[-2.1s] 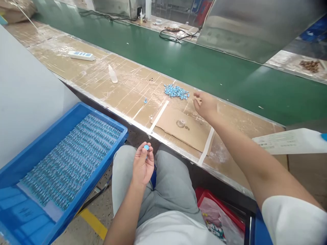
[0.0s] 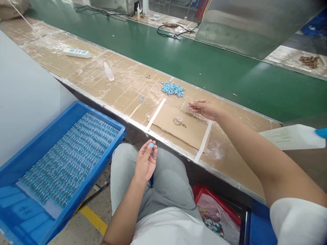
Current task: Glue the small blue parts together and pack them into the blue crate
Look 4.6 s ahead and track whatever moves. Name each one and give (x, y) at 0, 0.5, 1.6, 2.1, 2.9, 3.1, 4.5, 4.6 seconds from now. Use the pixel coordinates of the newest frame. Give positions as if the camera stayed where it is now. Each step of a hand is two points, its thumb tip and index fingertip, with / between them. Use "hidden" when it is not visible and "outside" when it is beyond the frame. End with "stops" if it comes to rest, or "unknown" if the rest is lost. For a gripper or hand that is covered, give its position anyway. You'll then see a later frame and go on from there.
small blue round base: (152, 145) (167, 144) (174, 128) (175, 127) (178, 131) stops
small blue figurine part: (190, 105) (194, 113) (184, 117) (187, 115) (186, 129) (185, 130) (188, 130) (188, 130)
left hand: (151, 147)/(150, 143) (166, 144)/(165, 140) (172, 130)/(172, 127) (173, 129)/(173, 125) (178, 132)/(175, 130) (177, 133)/(175, 130) stops
right hand: (189, 105)/(190, 106) (191, 115)/(193, 112) (185, 118)/(184, 116) (187, 117)/(187, 114) (186, 133)/(189, 127) (185, 134)/(188, 128) (181, 134)/(184, 129) (182, 134)/(184, 128)

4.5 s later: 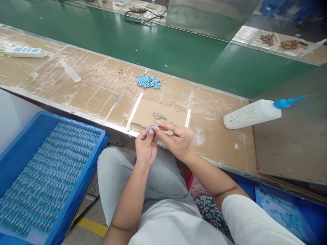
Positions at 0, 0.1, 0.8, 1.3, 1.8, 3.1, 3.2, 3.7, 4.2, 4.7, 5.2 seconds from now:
small blue round base: (152, 128) (150, 129) (155, 132) (153, 135) (144, 134) hidden hidden (121, 102) stops
small blue figurine part: (156, 125) (156, 126) (158, 130) (155, 133) (144, 134) (124, 101) (124, 100) stops
small blue round base: hidden hidden hidden hidden hidden (107, 158) (105, 157) (105, 154) (120, 155) (130, 152) (131, 147)
left hand: (152, 130)/(149, 126) (152, 130)/(149, 126) (153, 135)/(150, 130) (151, 140)/(146, 133) (140, 141)/(137, 134) (98, 148)/(105, 140) (95, 147)/(104, 138) (93, 144)/(103, 133) (115, 144)/(123, 137) (128, 151)/(133, 145) (129, 147)/(129, 144)
right hand: (155, 129)/(156, 124) (155, 130)/(156, 123) (156, 135)/(160, 128) (154, 137)/(158, 132) (143, 138)/(145, 130) (122, 101)/(122, 98) (122, 101)/(122, 97) (109, 159)/(105, 151) (124, 157)/(120, 152) (132, 162)/(123, 152) (153, 93)/(157, 87)

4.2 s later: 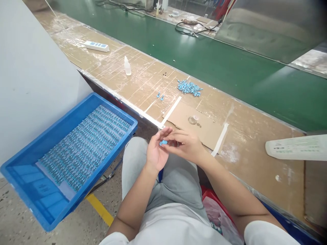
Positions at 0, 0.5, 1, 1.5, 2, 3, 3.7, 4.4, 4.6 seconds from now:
small blue round base: (163, 143) (172, 144) (167, 141) (170, 143) (171, 144) (173, 146) (178, 145) stops
small blue figurine part: hidden hidden hidden (196, 95) (199, 96) (200, 97) (207, 112) (200, 116) (202, 113)
left hand: (159, 133)/(167, 129) (169, 142)/(172, 139) (166, 140)/(165, 137) (168, 141)/(168, 139) (170, 143)/(169, 141) (172, 147)/(171, 143) (177, 147)/(176, 143) (178, 147)/(178, 143) (177, 145)/(177, 140)
right hand: (166, 146)/(164, 140) (176, 152)/(170, 141) (193, 98)/(198, 94) (196, 96)/(196, 97) (201, 97)/(201, 97) (201, 99)/(201, 98) (209, 113)/(208, 109) (201, 117)/(199, 115) (204, 116)/(204, 113)

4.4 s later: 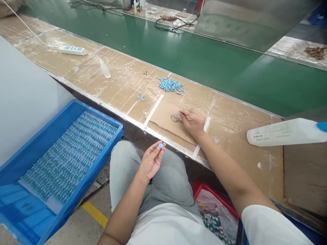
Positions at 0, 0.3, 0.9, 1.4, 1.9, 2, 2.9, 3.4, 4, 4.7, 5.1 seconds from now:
small blue round base: (161, 145) (160, 144) (165, 139) (165, 140) (165, 141) (165, 141) (163, 141) (163, 142) (160, 143) (161, 145) (162, 146)
small blue figurine part: (179, 114) (182, 111) (176, 134) (170, 139) (170, 139) (170, 139) (167, 139) (167, 142) (166, 143) (167, 143) (168, 142)
left hand: (160, 148)/(160, 143) (158, 145)/(159, 140) (165, 140)/(165, 135) (164, 141)/(162, 137) (164, 141)/(164, 138) (164, 141)/(163, 138) (163, 143)/(160, 138) (163, 144)/(162, 139) (161, 145)/(160, 140) (161, 148)/(161, 143) (161, 148)/(160, 143)
right hand: (181, 114)/(179, 112) (183, 113)/(183, 109) (178, 138)/(179, 131) (172, 144)/(174, 137) (173, 144)/(175, 138) (172, 144)/(175, 137) (169, 145)/(170, 138) (166, 148)/(168, 141) (164, 148)/(167, 138) (165, 149)/(167, 140) (166, 146)/(168, 140)

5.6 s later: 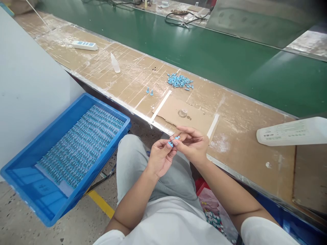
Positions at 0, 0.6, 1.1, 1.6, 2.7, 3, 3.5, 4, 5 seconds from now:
small blue round base: (171, 144) (168, 146) (164, 145) (160, 95) (157, 94) stops
small blue figurine part: (176, 139) (175, 140) (169, 138) (162, 92) (157, 92) stops
small blue round base: hidden hidden hidden (150, 148) (141, 141) (147, 143) (162, 143) (152, 138) (152, 136)
left hand: (172, 143)/(169, 143) (169, 146)/(165, 144) (164, 145)/(162, 144) (146, 134)/(153, 132) (132, 129)/(143, 124) (138, 127)/(151, 124) (161, 146)/(164, 138) (150, 139)/(149, 134) (151, 136)/(150, 132)
right hand: (173, 141)/(177, 127) (169, 144)/(172, 132) (165, 141)/(166, 134) (163, 91)/(164, 89) (152, 106)/(151, 104) (149, 147)/(143, 145) (165, 142)/(163, 140) (164, 146)/(161, 141) (188, 93)/(188, 93)

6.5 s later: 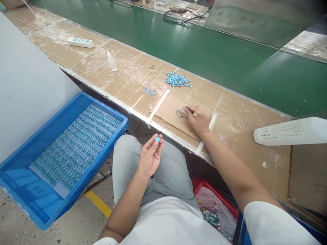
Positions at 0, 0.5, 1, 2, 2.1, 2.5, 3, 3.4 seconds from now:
small blue round base: (157, 139) (158, 138) (164, 134) (164, 139) (164, 139) (163, 139) stops
small blue figurine part: (184, 109) (186, 107) (188, 118) (170, 137) (169, 137) (169, 138) stops
left hand: (158, 142)/(156, 136) (157, 139)/(157, 135) (163, 136)/(163, 131) (165, 141)/(162, 135) (165, 141)/(161, 135) (164, 142)/(160, 136) stops
right hand: (186, 110)/(185, 107) (188, 108)/(188, 106) (190, 119)/(193, 114) (170, 142)/(173, 135) (170, 142)/(172, 135) (169, 143)/(171, 136) (168, 144)/(171, 136) (166, 145)/(170, 137)

